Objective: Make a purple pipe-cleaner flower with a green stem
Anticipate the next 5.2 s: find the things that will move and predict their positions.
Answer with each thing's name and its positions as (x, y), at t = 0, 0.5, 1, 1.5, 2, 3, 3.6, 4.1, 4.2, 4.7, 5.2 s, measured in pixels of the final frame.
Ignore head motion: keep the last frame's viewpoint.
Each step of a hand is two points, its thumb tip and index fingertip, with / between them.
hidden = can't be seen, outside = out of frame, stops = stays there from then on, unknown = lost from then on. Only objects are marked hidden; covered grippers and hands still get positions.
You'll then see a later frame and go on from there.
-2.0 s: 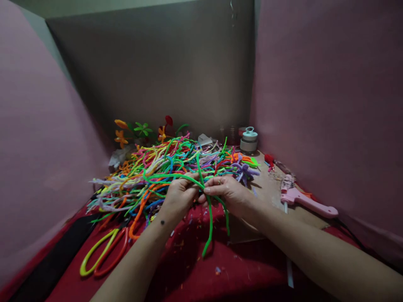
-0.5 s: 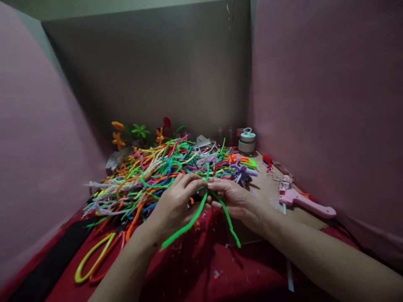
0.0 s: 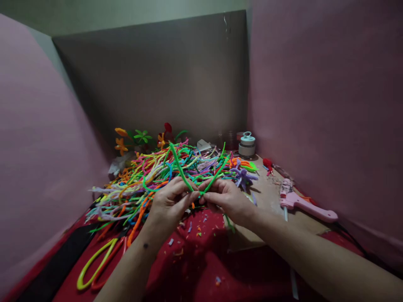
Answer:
bunch of green pipe cleaners: (199, 195) (201, 187) (197, 191) (187, 188) (183, 182) (187, 183) (187, 184) (186, 185) (187, 183) (186, 182) (191, 186)
left hand: (199, 194)/(198, 199) (202, 194)/(202, 195) (205, 195)/(197, 208) (184, 176)/(183, 178) (174, 163)/(174, 168) (179, 164)/(181, 170) (181, 164)/(181, 171) (179, 162)/(179, 169) (179, 160)/(180, 168) (179, 155)/(179, 161) (178, 153)/(178, 158)
right hand: (203, 198)/(199, 192) (196, 206)/(191, 212) (197, 222)/(203, 230) (191, 205)/(185, 200) (188, 191)/(181, 194) (193, 186)/(188, 197) (190, 187)/(192, 200) (187, 193)/(187, 210) (187, 195)/(186, 211) (192, 188)/(192, 206) (196, 197)/(199, 206)

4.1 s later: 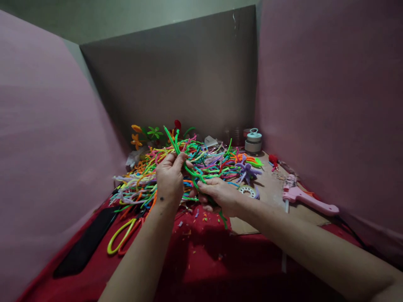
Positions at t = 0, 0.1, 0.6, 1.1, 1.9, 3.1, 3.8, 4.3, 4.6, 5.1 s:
bunch of green pipe cleaners: (194, 174) (194, 173) (194, 172) (198, 175) (180, 178) (200, 190) (205, 182) (210, 184) (211, 181) (207, 178)
left hand: (188, 154)/(188, 160) (188, 152)/(189, 159) (188, 148)/(188, 154) (187, 147)/(187, 151) (164, 144)/(166, 149) (177, 155)/(179, 157) (205, 174)/(203, 182) (206, 173)/(200, 178) (206, 177)/(209, 175) (201, 177)/(205, 178)
right hand: (195, 181)/(194, 195) (195, 183)/(194, 196) (199, 177)/(199, 192) (203, 185)/(205, 193) (205, 208)/(201, 210) (203, 194)/(202, 200) (203, 182)/(203, 190) (207, 180)/(208, 185) (208, 179)/(209, 185) (209, 181)/(211, 187)

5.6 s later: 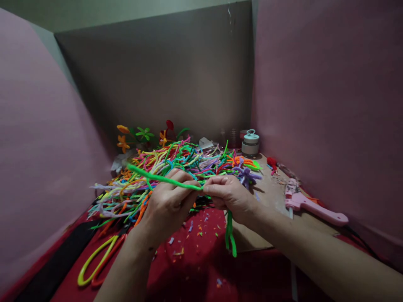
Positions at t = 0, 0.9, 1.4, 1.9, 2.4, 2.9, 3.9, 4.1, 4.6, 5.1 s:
bunch of green pipe cleaners: (202, 190) (201, 195) (203, 194) (204, 193) (206, 187) (201, 194) (201, 183) (197, 182) (190, 187) (185, 192)
left hand: (198, 193)/(206, 191) (193, 195)/(205, 194) (196, 196)/(205, 196) (202, 192)/(197, 202) (194, 192)/(200, 196) (202, 196)/(195, 206) (199, 178)/(198, 188) (194, 173)/(193, 181) (189, 175)/(186, 182) (182, 177)/(179, 184)
right hand: (203, 190)/(208, 195) (205, 194)/(210, 195) (206, 195)/(209, 194) (209, 195)/(208, 201) (207, 188)/(212, 189) (202, 204)/(207, 206) (202, 184)/(202, 189) (199, 193)/(201, 200) (195, 211)/(187, 219) (216, 206)/(194, 189)

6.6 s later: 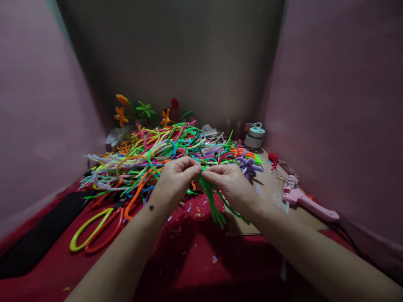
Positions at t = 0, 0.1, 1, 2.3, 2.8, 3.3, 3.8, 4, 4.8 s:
bunch of green pipe cleaners: (208, 186) (208, 187) (208, 191) (203, 184) (203, 178) (204, 175) (201, 172) (201, 172) (211, 184)
left hand: (203, 167)/(202, 173) (203, 168)/(203, 173) (201, 163)/(196, 175) (198, 160)/(190, 171) (202, 163)/(196, 171) (208, 169)/(198, 184) (204, 165)/(196, 183) (204, 165)/(195, 181) (211, 193)/(213, 196)
right hand: (201, 173)/(202, 183) (199, 173)/(200, 182) (200, 189)/(198, 192) (202, 194)/(201, 199) (204, 188)/(205, 196) (205, 186)/(205, 193) (206, 182)/(206, 191) (207, 181)/(208, 190) (214, 194)/(217, 203)

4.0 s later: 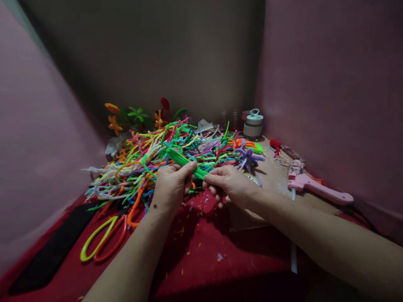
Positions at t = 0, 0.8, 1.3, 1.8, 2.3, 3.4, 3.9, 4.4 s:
bunch of green pipe cleaners: (196, 170) (208, 181) (210, 183) (207, 179) (206, 180) (206, 175) (211, 175) (211, 171)
left hand: (197, 163)/(189, 180) (209, 190)/(211, 193) (210, 189)/(208, 199) (202, 183)/(202, 191) (203, 184)/(203, 192) (203, 180)/(205, 188) (208, 176)/(210, 183) (208, 174)/(210, 180)
right hand: (204, 178)/(205, 188) (213, 191)/(217, 199) (210, 188)/(226, 198) (208, 177)/(217, 189) (213, 178)/(210, 182) (208, 181)/(210, 183) (212, 177)/(217, 178) (210, 173)/(216, 177)

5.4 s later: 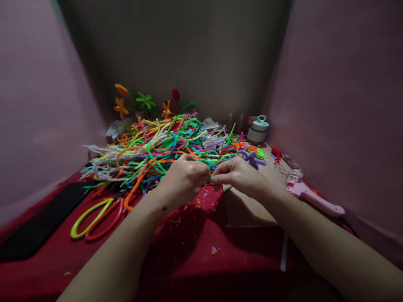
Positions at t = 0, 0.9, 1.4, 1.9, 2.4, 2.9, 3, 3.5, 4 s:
bunch of green pipe cleaners: (210, 178) (202, 159) (204, 162) (202, 168) (205, 174) (211, 168) (211, 168) (206, 171) (202, 174)
left hand: (207, 175)/(207, 184) (215, 164)/(206, 178) (210, 161)/(199, 169) (199, 153)/(193, 162) (194, 151)/(193, 158) (207, 154)/(198, 165) (211, 159)/(200, 168) (205, 153)/(198, 160) (194, 152)/(193, 157)
right hand: (211, 181)/(213, 187) (210, 172)/(213, 181) (208, 174)/(213, 184) (206, 180)/(215, 186) (210, 190)/(220, 195) (211, 177)/(220, 185) (210, 177)/(220, 186) (210, 182)/(220, 191) (206, 186)/(217, 193)

